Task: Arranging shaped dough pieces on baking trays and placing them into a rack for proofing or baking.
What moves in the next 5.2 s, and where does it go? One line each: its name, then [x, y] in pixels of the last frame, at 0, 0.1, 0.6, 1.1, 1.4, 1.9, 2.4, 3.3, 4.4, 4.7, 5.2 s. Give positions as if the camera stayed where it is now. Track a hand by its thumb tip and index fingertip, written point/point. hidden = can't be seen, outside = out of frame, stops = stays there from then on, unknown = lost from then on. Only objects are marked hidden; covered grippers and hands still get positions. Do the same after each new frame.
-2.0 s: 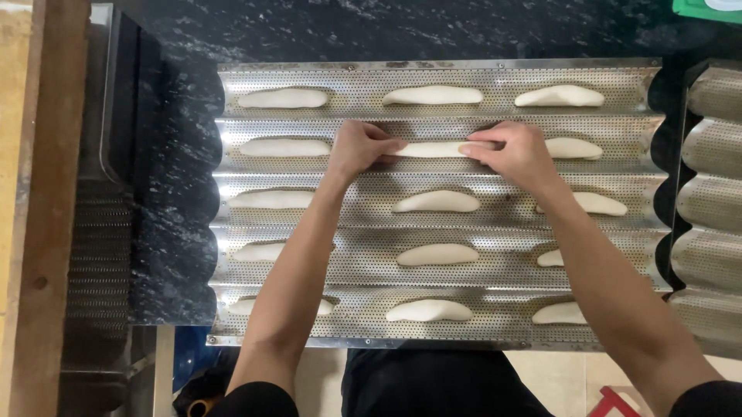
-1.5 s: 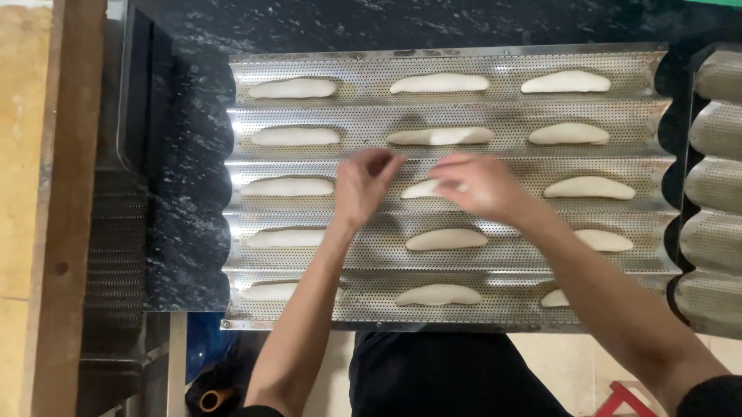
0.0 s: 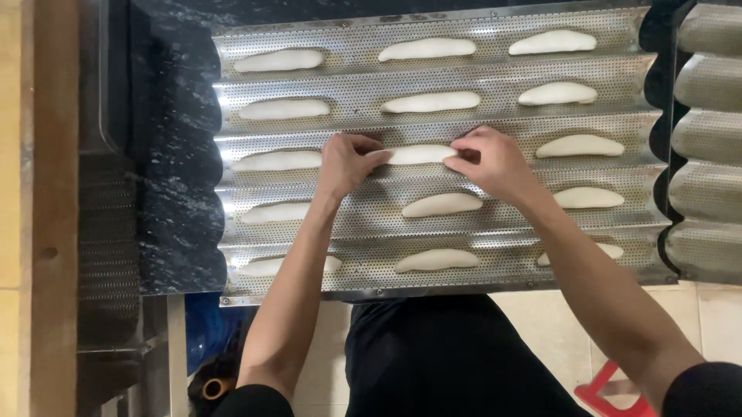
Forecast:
shaped dough piece: [420, 154] [420, 155] [435, 154] [429, 152] stops
shaped dough piece: [437, 261] [437, 261] [437, 261] [437, 261] [437, 261] [437, 261] [437, 261] [438, 257] [454, 257] stops
left hand: [394, 156]/[383, 148] [395, 157]/[387, 148] [393, 156]/[392, 147] [391, 166]/[384, 159] [438, 203]/[439, 204] [411, 206]/[414, 196] [393, 216]/[392, 209] [437, 272]/[438, 252] [415, 254]/[389, 251] [526, 98]/[508, 96] [579, 31]/[563, 26]
right hand: [449, 160]/[450, 151] [446, 165]/[445, 149] [481, 150]/[483, 142] [443, 191]/[438, 182] [436, 220]/[437, 202] [464, 212]/[456, 195] [474, 212]/[475, 201] [454, 275]/[451, 249] [526, 217]/[522, 206] [544, 51]/[542, 38] [581, 50]/[575, 29]

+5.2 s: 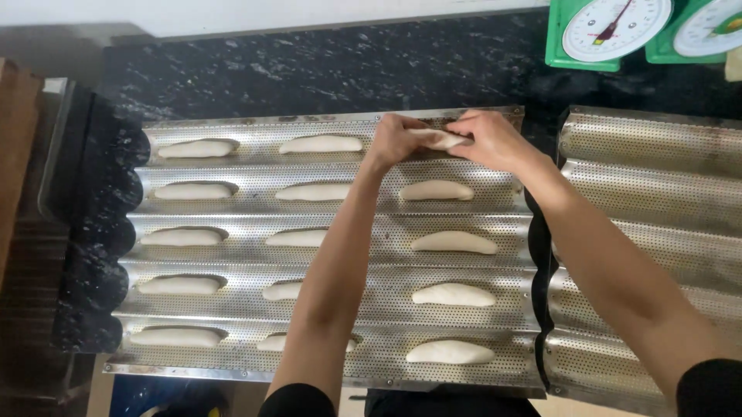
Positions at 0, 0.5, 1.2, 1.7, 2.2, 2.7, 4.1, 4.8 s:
shaped dough piece: [438, 139] [457, 136] stops
shaped dough piece: [437, 190] [437, 190] [416, 186] [439, 170] [462, 184] stops
shaped dough piece: [454, 242] [454, 242] [454, 242] [454, 242] [454, 242] [454, 242] [463, 238] [462, 266]
left hand: [443, 135]/[437, 128] [431, 136]/[421, 130] [411, 171]/[409, 171] [433, 174]/[432, 161] [418, 185]/[417, 178] [420, 184]/[420, 181] [430, 236]/[403, 229] [462, 302]/[454, 286]
right hand: [449, 151]/[446, 131] [485, 142]/[483, 127] [415, 197]/[406, 182] [451, 185]/[447, 161] [502, 190]/[498, 178] [481, 202]/[475, 190] [506, 240]/[508, 226] [467, 308]/[470, 286]

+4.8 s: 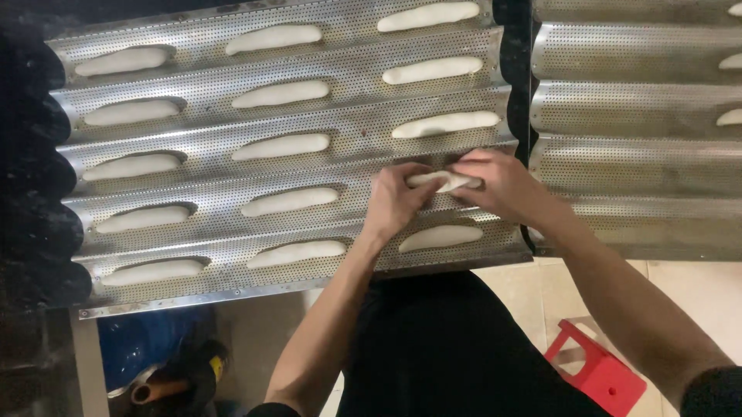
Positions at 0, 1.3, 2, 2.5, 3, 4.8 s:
shaped dough piece: [444, 181] [449, 180] [447, 197] [447, 197] [447, 197] hidden
shaped dough piece: [441, 237] [441, 237] [440, 236] [457, 235] [454, 227] hidden
perforated metal baguette tray: [655, 116] [655, 116] [655, 116] [655, 116] [655, 116] [473, 116]
left hand: [448, 184]/[438, 173] [403, 187]/[394, 183] [447, 251]/[439, 234] [433, 256]/[431, 241] [413, 241]/[407, 233] [291, 315]/[268, 334]
right hand: [452, 193]/[453, 173] [489, 188]/[486, 176] [460, 253]/[452, 228] [492, 241]/[486, 224] [493, 229]/[492, 216] [646, 33]/[641, 54]

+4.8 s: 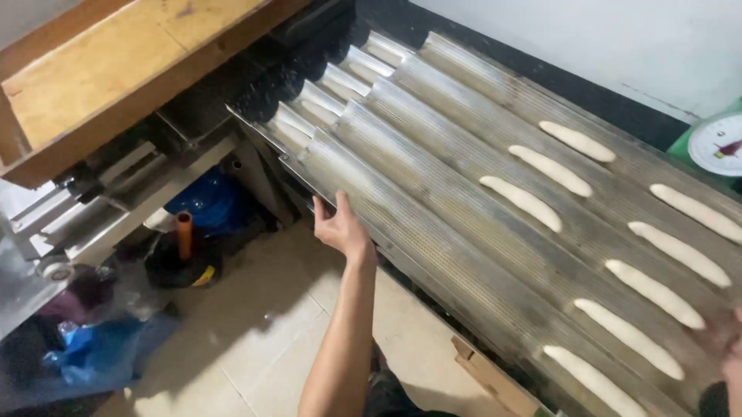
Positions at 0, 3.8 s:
perforated metal baguette tray: [545, 237] outside
left hand: [345, 192]/[316, 198] outside

